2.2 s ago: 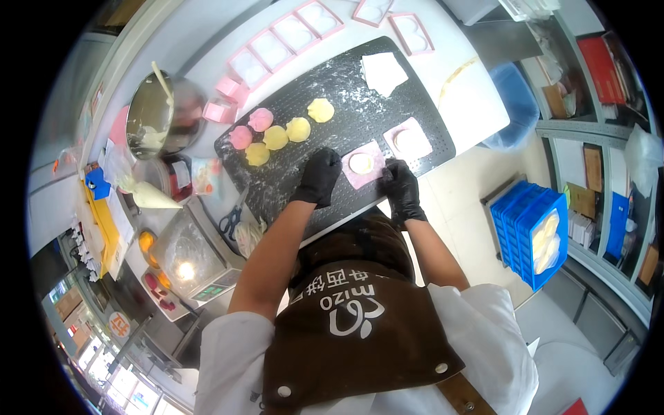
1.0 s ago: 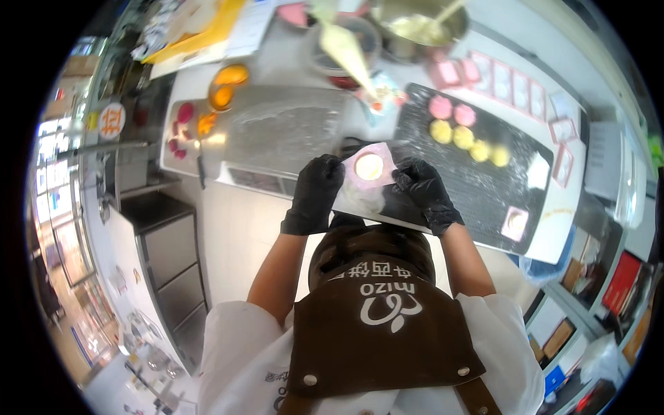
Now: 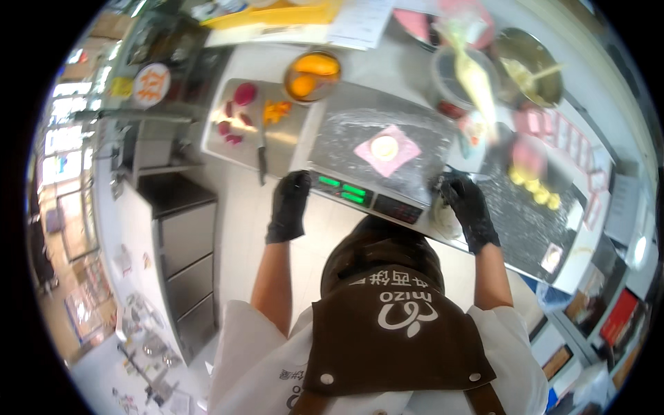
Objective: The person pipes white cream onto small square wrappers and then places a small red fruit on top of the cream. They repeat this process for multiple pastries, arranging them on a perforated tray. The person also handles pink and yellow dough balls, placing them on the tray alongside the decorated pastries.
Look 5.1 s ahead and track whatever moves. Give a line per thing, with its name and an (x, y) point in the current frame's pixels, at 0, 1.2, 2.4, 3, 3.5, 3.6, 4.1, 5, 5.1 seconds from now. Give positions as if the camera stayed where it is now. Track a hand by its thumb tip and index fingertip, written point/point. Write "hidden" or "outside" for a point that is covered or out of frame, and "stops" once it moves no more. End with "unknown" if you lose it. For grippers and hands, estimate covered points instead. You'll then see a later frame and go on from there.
red dragon fruit piece: (234, 138) (240, 142) (335, 146) (385, 145) stops
left hand: (305, 180)/(308, 177) (241, 144)/(242, 138) (331, 153)/(341, 130) (380, 147)/(393, 137) (371, 142)/(373, 131) (364, 144)/(367, 133) (424, 244)/(426, 235) (382, 242)/(389, 233) (336, 226)/(344, 218)
right hand: (443, 188)/(443, 183) (303, 215)/(305, 213) (387, 250)/(388, 250) (388, 258)/(389, 259) (396, 257)/(395, 252) (399, 255)/(399, 250) (456, 212)/(458, 206) (490, 193)/(500, 182) (494, 133)/(499, 122)

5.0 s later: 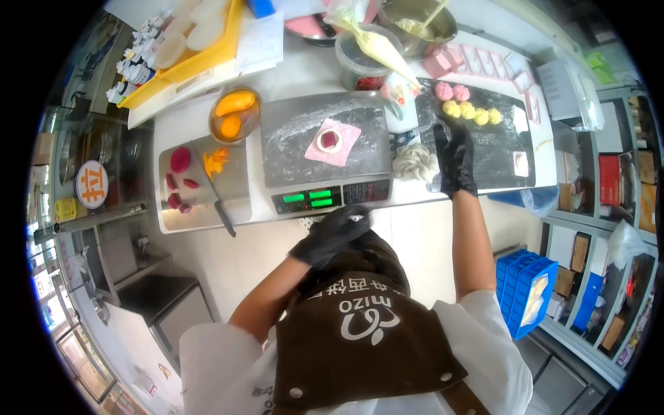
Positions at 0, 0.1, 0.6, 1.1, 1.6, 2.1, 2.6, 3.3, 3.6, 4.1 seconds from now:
piping bag of cream: (380, 49) (380, 49) (383, 44) (374, 89) (369, 105) (349, 115) (353, 116) (399, 72) (433, 56) (428, 65)
left hand: (368, 224)/(371, 214) (321, 232)/(324, 222) (308, 226)/(310, 218) (306, 225)/(309, 218) (303, 230)/(306, 222) (304, 233)/(306, 225) (302, 234)/(306, 225) (303, 235)/(308, 228) (308, 236)/(312, 232) (309, 238)/(313, 236)
right hand: (439, 133)/(442, 119) (416, 81)/(416, 70) (374, 22)/(370, 23) (400, 42)/(390, 68) (384, 57)/(384, 92) (355, 68)/(352, 92) (359, 60)/(365, 96) (442, 8)/(441, 44) outside/(475, 26) outside/(462, 27)

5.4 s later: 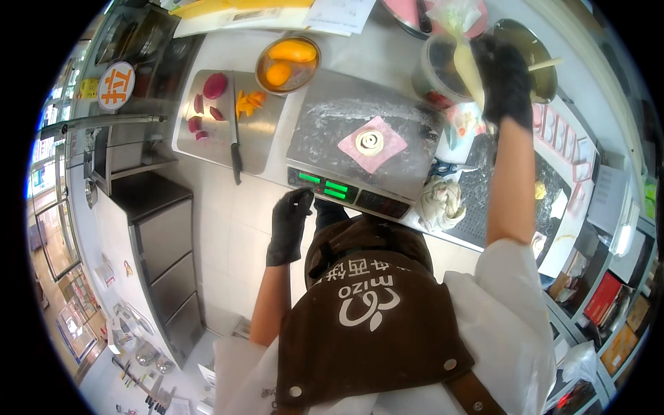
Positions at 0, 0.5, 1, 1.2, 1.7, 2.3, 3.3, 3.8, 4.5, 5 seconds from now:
pink square wrapper with cream: (371, 144) (371, 144) (372, 144) (370, 143) (368, 144) (370, 142) (385, 140) (382, 143) (398, 154) (386, 154)
left hand: (309, 196)/(310, 193) (338, 141)/(333, 139) (346, 145)/(339, 144) (342, 146)/(338, 143) (336, 142)/(339, 149) (342, 131)/(343, 139) (389, 155)/(387, 154) (373, 146)/(369, 149) (399, 155)/(405, 153) (353, 150)/(353, 145)
right hand: (472, 62)/(472, 45) (409, 148)/(410, 139) (400, 146)/(407, 140) (397, 144)/(402, 140) (397, 148)/(398, 148) (395, 142)/(395, 144) (389, 164)/(378, 158) (394, 130)/(393, 127) (411, 165)/(410, 161) (411, 159)/(411, 156)

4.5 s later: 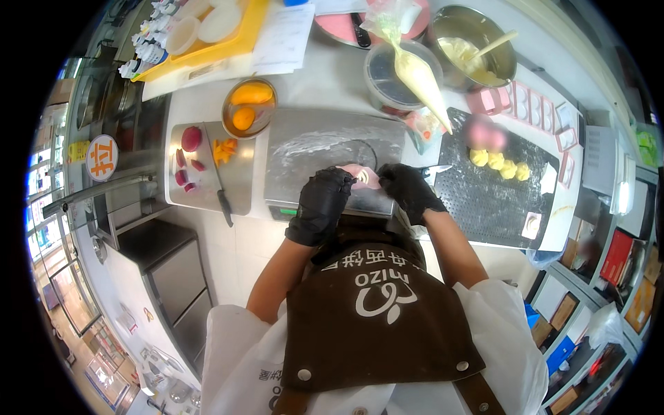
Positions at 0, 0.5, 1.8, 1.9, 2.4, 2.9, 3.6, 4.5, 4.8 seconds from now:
left hand: (359, 180)/(366, 176) (322, 180)/(322, 174) (349, 181)/(351, 173) (353, 181)/(355, 174) (349, 183)/(349, 178) (348, 181)/(349, 179) (346, 181)/(347, 178) (343, 181)/(343, 179) (342, 182)/(342, 176)
right hand: (382, 180)/(381, 176) (382, 173)/(383, 170) (369, 175)/(367, 173) (368, 175)/(366, 174) (391, 175)/(388, 168) (381, 188)/(373, 159) (378, 191)/(372, 166) (483, 113)/(481, 88) (489, 125)/(483, 113)

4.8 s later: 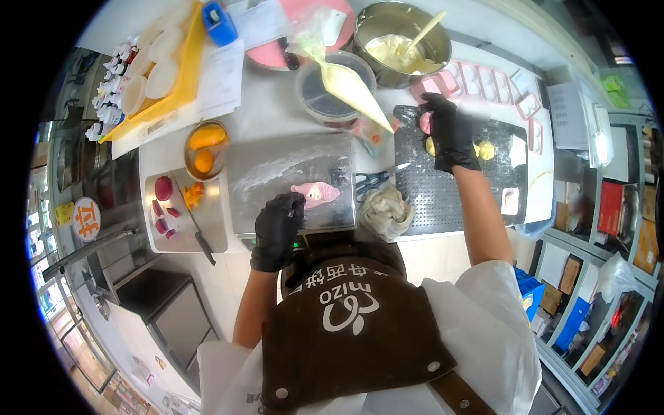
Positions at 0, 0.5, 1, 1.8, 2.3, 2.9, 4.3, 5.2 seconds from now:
pink square wrapper with cream: (315, 193) (315, 193) (315, 193) (315, 193) (313, 193) (313, 191) (303, 193) (302, 191)
crumpled white cloth: (386, 213) (369, 219) (375, 212) (377, 220) (393, 204) stops
left hand: (299, 204)/(298, 198) (217, 232)/(214, 227) (203, 286)/(201, 282) (236, 267)/(234, 262) (297, 212)/(292, 199) (300, 201)/(296, 196) (308, 204)/(311, 193) (298, 203)/(304, 188)
right hand: (434, 111)/(425, 101) (396, 204)/(388, 201) (393, 208)/(391, 202) (391, 199)/(389, 193) (336, 189)/(341, 181) (340, 190)/(341, 183) (314, 201)/(309, 192) (306, 189)/(304, 189)

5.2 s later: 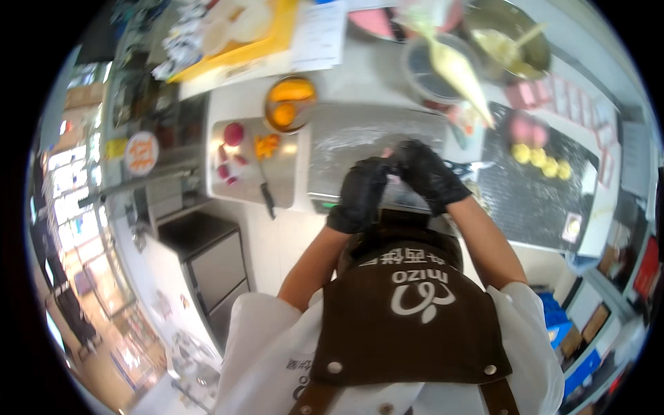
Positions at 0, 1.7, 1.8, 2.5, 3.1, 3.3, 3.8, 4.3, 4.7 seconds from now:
left hand: (384, 175)/(394, 162) (375, 162)/(376, 161) (377, 162)/(377, 161) (399, 170)/(400, 167) (393, 178)/(398, 173) (389, 179)/(396, 174) (393, 179)/(403, 164) (375, 173)/(379, 172) (369, 175)/(374, 171)
right hand: (394, 163)/(391, 162) (404, 169)/(407, 180) (403, 168)/(406, 182) (398, 173)/(398, 183) (404, 180)/(397, 177) (400, 172)/(397, 162) (405, 167)/(403, 161) (414, 164)/(412, 159) (416, 173)/(417, 178)

